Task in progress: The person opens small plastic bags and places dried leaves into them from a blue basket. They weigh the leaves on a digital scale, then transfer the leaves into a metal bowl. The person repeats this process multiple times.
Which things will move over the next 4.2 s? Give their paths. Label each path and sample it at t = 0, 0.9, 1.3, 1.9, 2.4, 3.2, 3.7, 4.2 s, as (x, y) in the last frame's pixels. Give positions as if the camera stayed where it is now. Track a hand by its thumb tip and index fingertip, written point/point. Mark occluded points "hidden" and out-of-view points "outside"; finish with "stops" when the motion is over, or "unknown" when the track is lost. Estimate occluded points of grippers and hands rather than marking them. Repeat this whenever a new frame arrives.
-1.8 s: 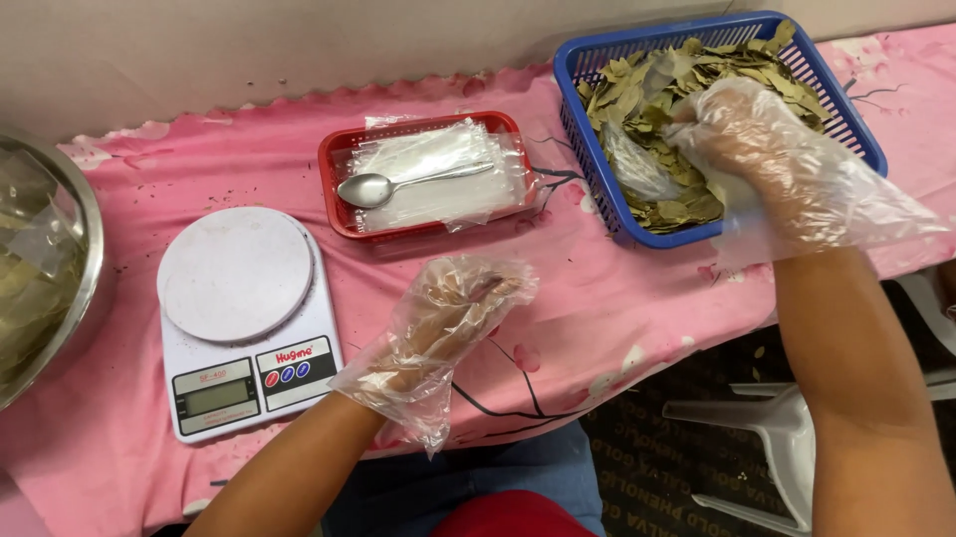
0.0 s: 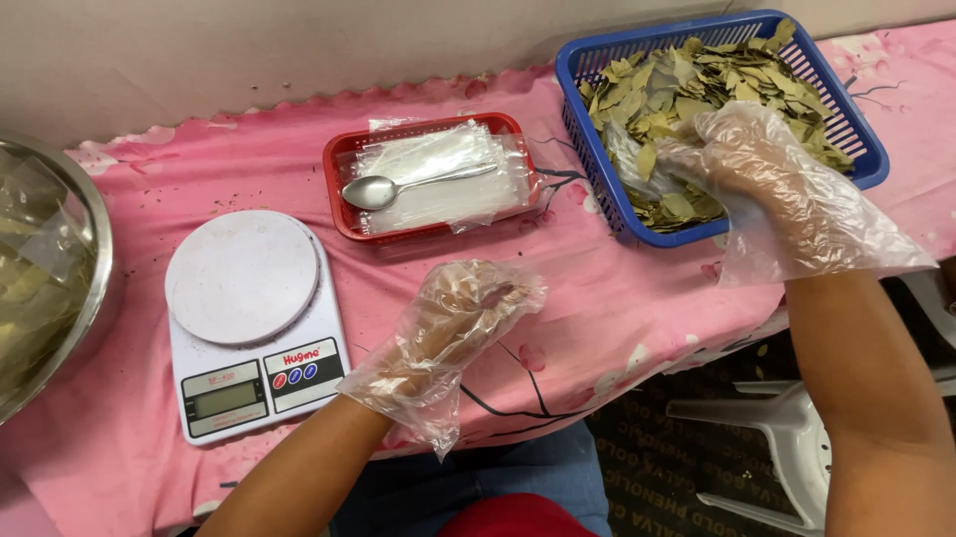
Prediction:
small bunch of dried bay leaf pieces: hidden hidden (719, 99) (571, 225) (561, 231) (542, 246) (529, 263) (531, 272)
left hand: (406, 313)/(425, 311) (420, 324)/(434, 312) (425, 320)/(436, 303) (432, 321)/(441, 299) (436, 323)/(444, 299) (432, 334)/(441, 307) (492, 311)/(509, 273) (519, 307)/(539, 271)
right hand: (729, 141)/(687, 127) (661, 131)/(663, 138) (726, 109)/(765, 99) (572, 225)/(564, 217) (564, 228)/(547, 221) (553, 245)/(538, 246) (552, 251)/(523, 225) (707, 119)/(687, 125)

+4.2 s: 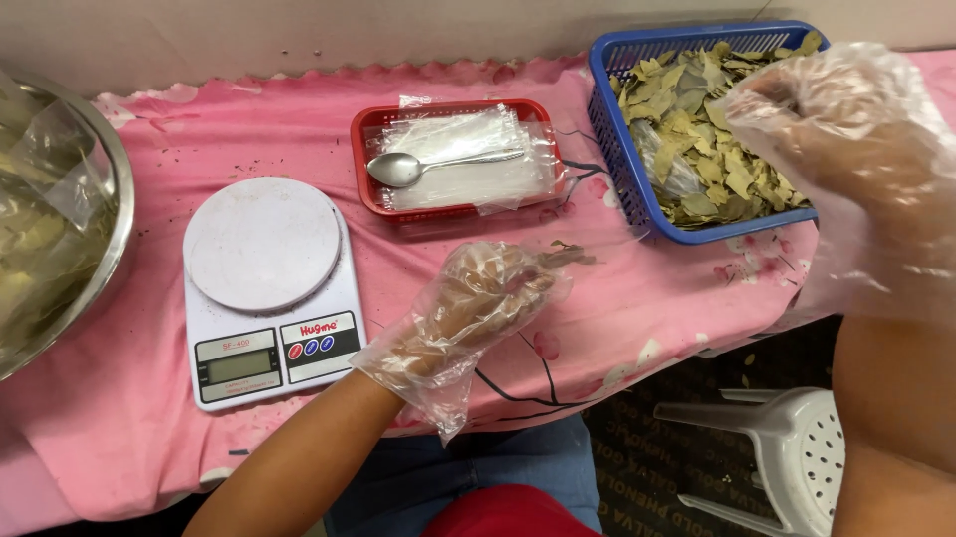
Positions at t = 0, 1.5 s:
left hand: (549, 289)/(572, 255) (535, 270)/(541, 264)
right hand: (751, 116)/(728, 121) (632, 266)/(603, 229)

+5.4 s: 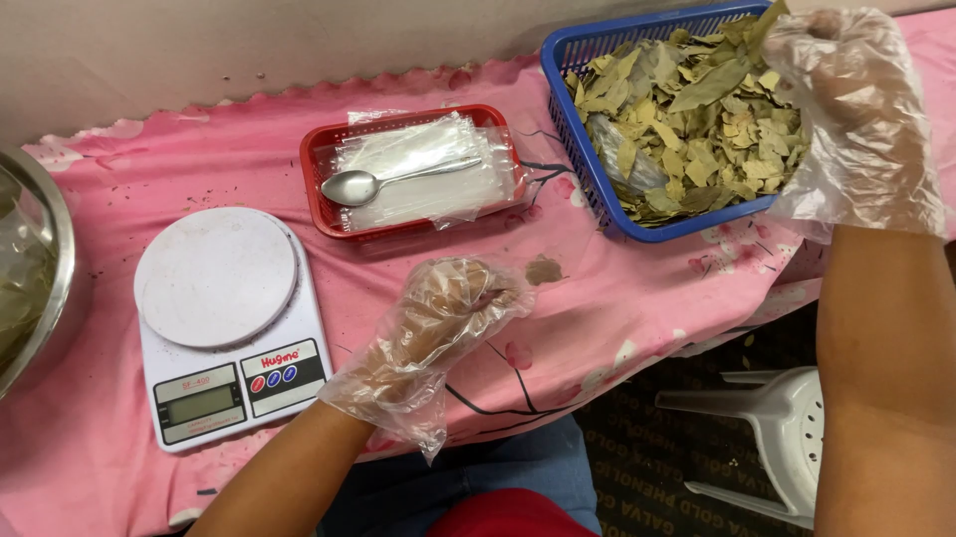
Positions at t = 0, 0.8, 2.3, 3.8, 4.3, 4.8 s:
bunch of long dried bay leaves: (723, 75) (710, 122) (696, 120) (689, 116) (714, 104) (686, 118)
left hand: (404, 306)/(444, 304) (418, 319)/(457, 320) (406, 316)/(448, 325) (494, 299)/(526, 308) (449, 302)/(497, 308) (427, 303)/(470, 311)
right hand: (769, 40)/(786, 67) (740, 86)/(741, 101) (699, 121)/(715, 100) (672, 158)/(659, 125) (711, 111)/(713, 92) (685, 128)/(691, 113)

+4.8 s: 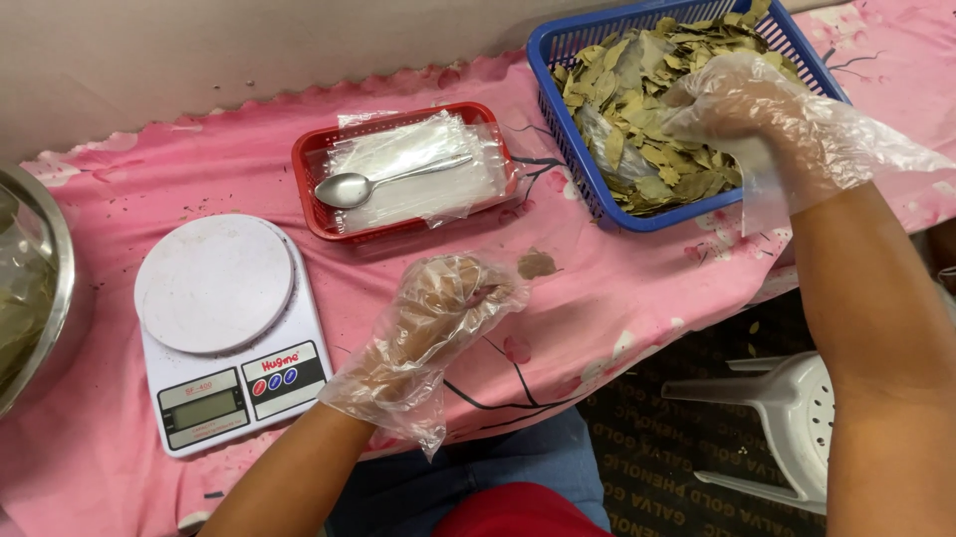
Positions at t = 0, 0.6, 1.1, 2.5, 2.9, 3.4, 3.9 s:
small clear plastic bag: (532, 264) (533, 266) (534, 266) (523, 249) (508, 243) (504, 243) (491, 271)
small bunch of dried bay leaf pieces: (536, 264) (536, 267) (538, 265) (525, 256) (513, 253) (502, 252) (490, 280)
bunch of long dried bay leaves: (672, 104) (695, 68) (602, 156) (531, 233) (509, 220) (504, 235) (485, 268)
left hand: (421, 298)/(463, 304) (442, 290)/(487, 295) (446, 292)/(496, 298) (493, 286)/(496, 281) (483, 283)/(482, 267) (504, 303)/(482, 225) (473, 290)/(497, 263)
right hand: (671, 114)/(677, 99) (695, 95)/(700, 103) (566, 192)/(567, 184) (585, 220)/(566, 217) (532, 274)/(506, 237) (556, 249)/(549, 245) (541, 241)/(549, 254)

